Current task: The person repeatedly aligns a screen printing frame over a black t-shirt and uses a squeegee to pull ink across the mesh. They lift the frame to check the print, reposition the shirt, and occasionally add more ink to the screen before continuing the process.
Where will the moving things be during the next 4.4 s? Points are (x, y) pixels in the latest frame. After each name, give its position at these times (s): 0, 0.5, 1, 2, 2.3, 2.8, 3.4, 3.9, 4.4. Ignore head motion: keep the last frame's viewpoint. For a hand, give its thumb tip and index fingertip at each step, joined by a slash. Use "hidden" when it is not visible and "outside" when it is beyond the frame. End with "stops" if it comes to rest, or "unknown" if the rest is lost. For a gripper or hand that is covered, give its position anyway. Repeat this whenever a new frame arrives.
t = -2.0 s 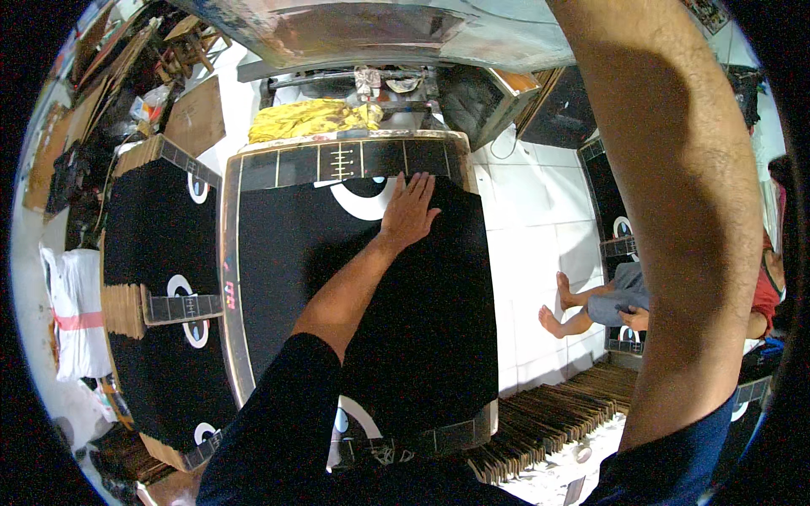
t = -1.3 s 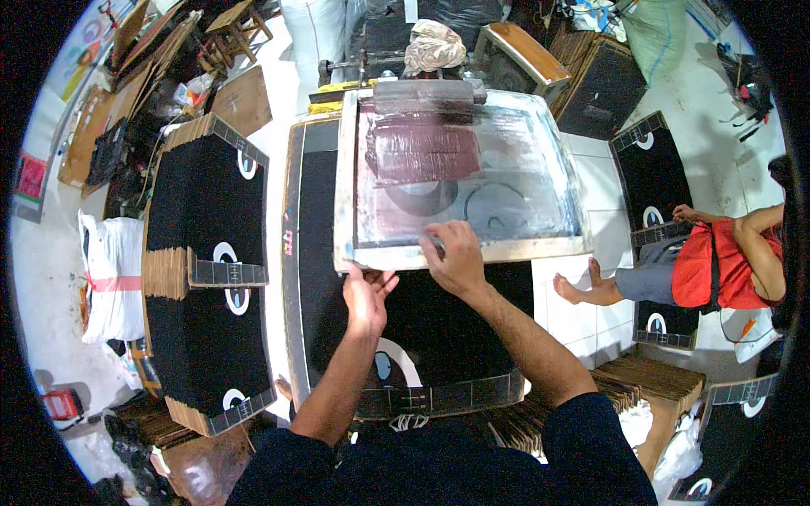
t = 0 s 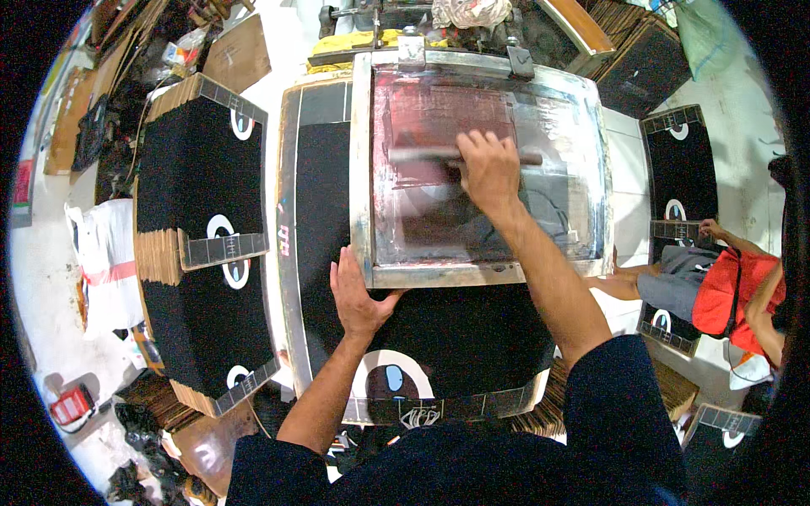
screen printing frame: (481, 171) (480, 170) (475, 175) (485, 174) (481, 173) (475, 170) (476, 170) (484, 169) (520, 194)
squeegee: (464, 157) (463, 129) (466, 97) (480, 164) (472, 160) (462, 75) (459, 69) (472, 77) (472, 77)
left hand: (403, 287)/(352, 249) (402, 284)/(353, 246) (401, 284)/(350, 247) (396, 281)/(342, 253) (396, 284)/(341, 257) (395, 285)/(343, 258) (397, 284)/(336, 255) (399, 280)/(338, 251) (390, 263)/(284, 222)
right hand: (464, 151)/(460, 133) (464, 139)/(459, 117) (455, 107)/(454, 88) (469, 155)/(464, 139) (471, 165)/(470, 141) (459, 91)/(461, 70) (460, 82)/(459, 55) (492, 165)/(499, 146) (528, 209)/(538, 193)

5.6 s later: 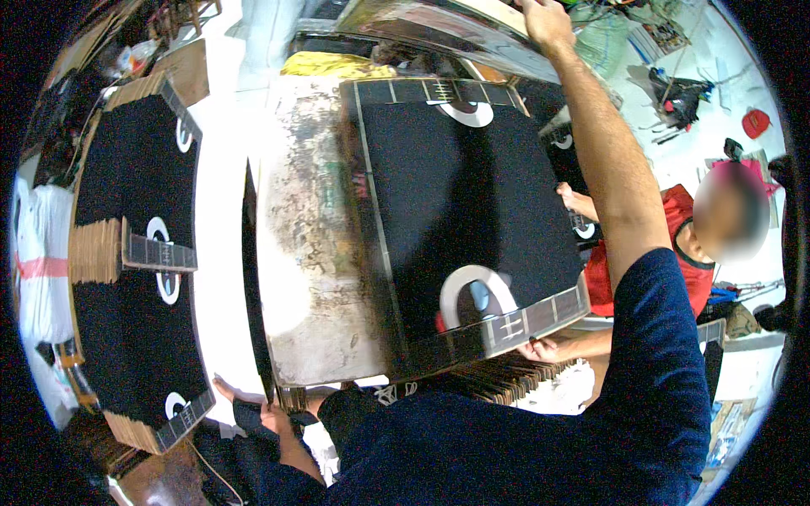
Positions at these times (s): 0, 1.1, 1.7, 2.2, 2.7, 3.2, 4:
screen printing frame: (462, 32) (488, 43) (484, 38) (487, 42) (485, 43) (486, 50) (464, 51)
black t-shirt on board: (257, 285) (339, 244) (321, 230) (368, 228) (383, 235) (363, 252) (362, 243)
left hand: (268, 398)/(267, 398) (478, 351)/(494, 334) (219, 363)/(217, 375) (248, 344)/(263, 359) (268, 326)/(274, 337) (272, 359)/(256, 361) (274, 337)/(247, 342)
right hand: outside/(527, 3) outside outside outside/(517, 5) outside/(518, 2) outside outside

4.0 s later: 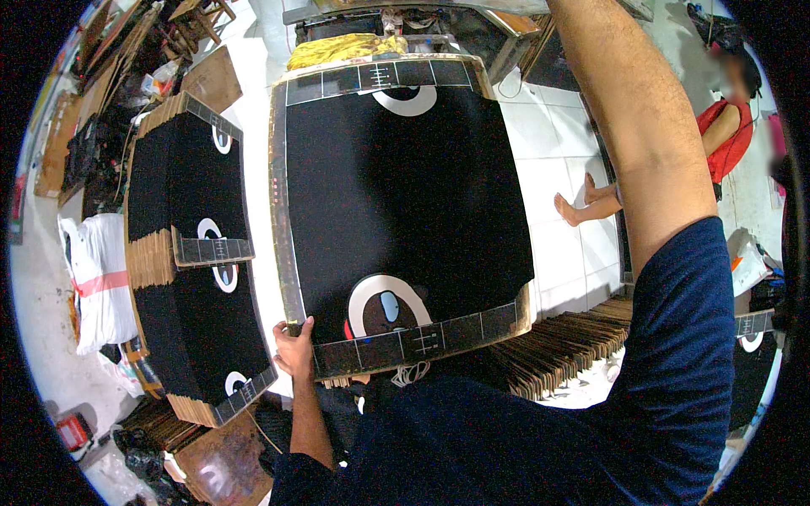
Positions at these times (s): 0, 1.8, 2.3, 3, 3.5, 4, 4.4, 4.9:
screen printing frame: (443, 6) hidden hidden outside (439, 109) (430, 120) stops
squeegee: hidden hidden hidden hidden (400, 37) (403, 47) (400, 49) (418, 91)
black t-shirt on board: (402, 218) (409, 180) (405, 187) (396, 219) stops
left hand: (310, 318)/(288, 324) (452, 101)/(443, 88) (450, 114)/(429, 93) (432, 96)/(405, 70) (342, 188)/(366, 187) (382, 225)/(333, 193) stops

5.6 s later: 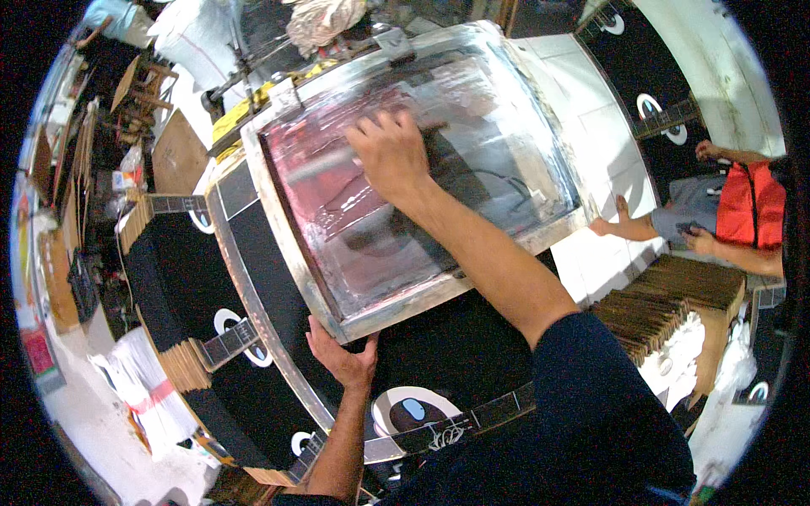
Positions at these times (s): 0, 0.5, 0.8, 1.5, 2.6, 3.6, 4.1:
screen printing frame: (411, 180) (407, 183) (402, 179) (409, 184) (398, 184) (403, 180) (393, 214)
squeegee: (364, 149) (335, 121) (353, 170) (371, 208) (370, 188) (326, 88) (256, 129)
left hand: (376, 330)/(315, 318) (383, 328)/(321, 315) (385, 327)/(323, 314) (382, 325)/(319, 312) (381, 325)/(321, 325) (380, 322)/(312, 323) (330, 328)/(232, 326)
right hand: (357, 152)/(354, 138) (352, 126)/(337, 109) (376, 166)/(362, 143) (401, 201)/(382, 186) (394, 184)/(377, 164) (351, 101)/(343, 76) (390, 253)/(406, 221)

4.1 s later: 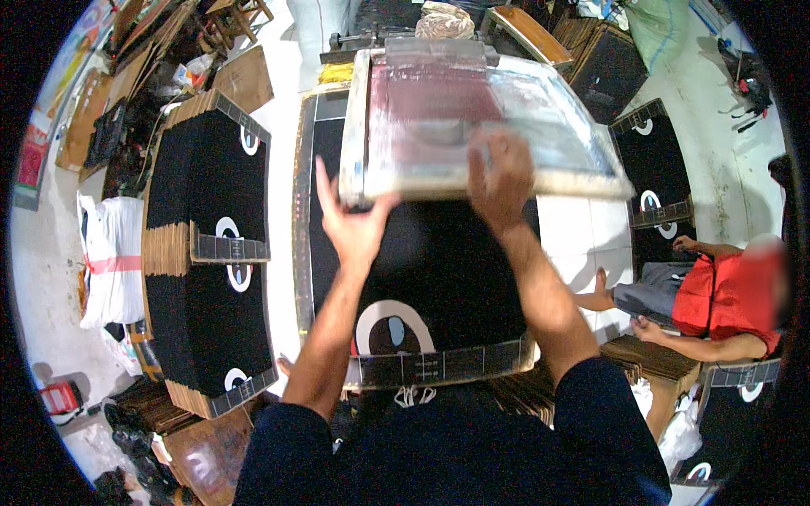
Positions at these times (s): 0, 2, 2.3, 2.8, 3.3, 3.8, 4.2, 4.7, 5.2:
screen printing frame: (478, 126) (484, 28) (498, 21) (500, 29) (497, 35) (494, 24) (500, 36) (498, 35) (486, 28)
black t-shirt on board: hidden (272, 230) (239, 263) (366, 252) (362, 248) (379, 234) (491, 234) (426, 247) (424, 247)
left hand: (391, 195)/(317, 161) (226, 259)/(221, 256) (167, 293)/(160, 291) (512, 377)/(522, 349) (305, 354)/(290, 360) (265, 363)/(279, 368) (341, 318)/(350, 326) (297, 336)/(308, 349) (320, 340)/(307, 343)
right hand: (467, 147)/(478, 140) outside outside outside outside outside outside outside outside

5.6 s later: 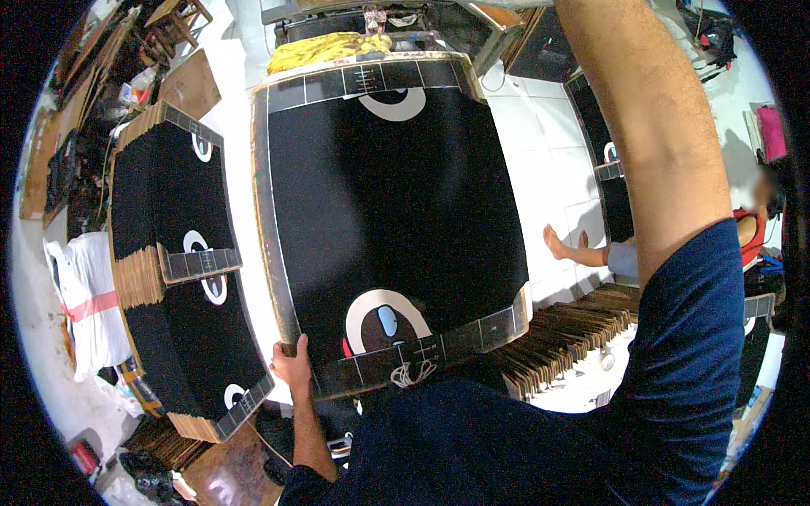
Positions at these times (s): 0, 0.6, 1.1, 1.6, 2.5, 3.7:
screen printing frame: (418, 5) (435, 18) (454, 33) (443, 120) hidden (470, 102)
ink cup with red spatula: hidden hidden hidden hidden (404, 253) (455, 171)
left hand: (304, 336)/(289, 342) (307, 329)/(288, 336) (325, 198)/(312, 177) (328, 214)/(351, 227) (393, 167)/(362, 157) (475, 199)/(420, 152)
right hand: outside outside outside (538, 209)/(537, 202) (412, 267)/(406, 237) (518, 198)/(510, 111)

